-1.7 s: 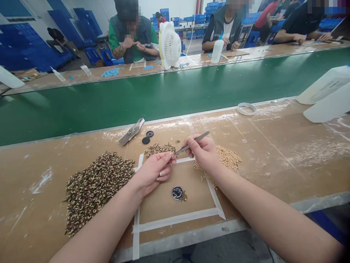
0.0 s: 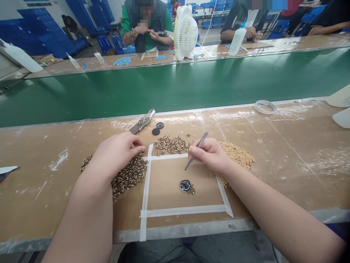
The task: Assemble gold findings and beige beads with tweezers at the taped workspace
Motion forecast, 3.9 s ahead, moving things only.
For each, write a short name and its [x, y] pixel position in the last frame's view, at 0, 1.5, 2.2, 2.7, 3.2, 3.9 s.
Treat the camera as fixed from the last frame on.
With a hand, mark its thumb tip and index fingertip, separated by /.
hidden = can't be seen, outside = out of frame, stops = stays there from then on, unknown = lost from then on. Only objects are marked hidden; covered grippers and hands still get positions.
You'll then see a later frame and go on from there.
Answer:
metal tweezers: [196, 150] [191, 163] [204, 134] [203, 137] stops
left hand: [144, 146]/[141, 148] [186, 156]/[188, 155] [188, 153]/[183, 148] [187, 153]/[183, 149] [187, 153]/[183, 149] [187, 153]/[176, 151]
right hand: [190, 147]/[191, 158] [183, 174]/[190, 179] [198, 128]/[197, 140] [196, 129]/[195, 140] stops

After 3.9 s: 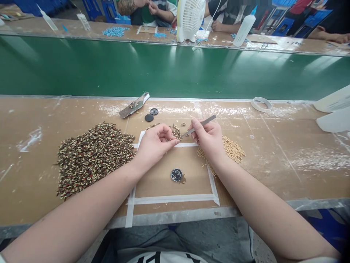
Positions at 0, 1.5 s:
metal tweezers: [199, 126] [214, 115]
left hand: [181, 142]/[170, 139] [158, 131]/[162, 125]
right hand: [193, 118]/[190, 131] [213, 107]/[202, 120]

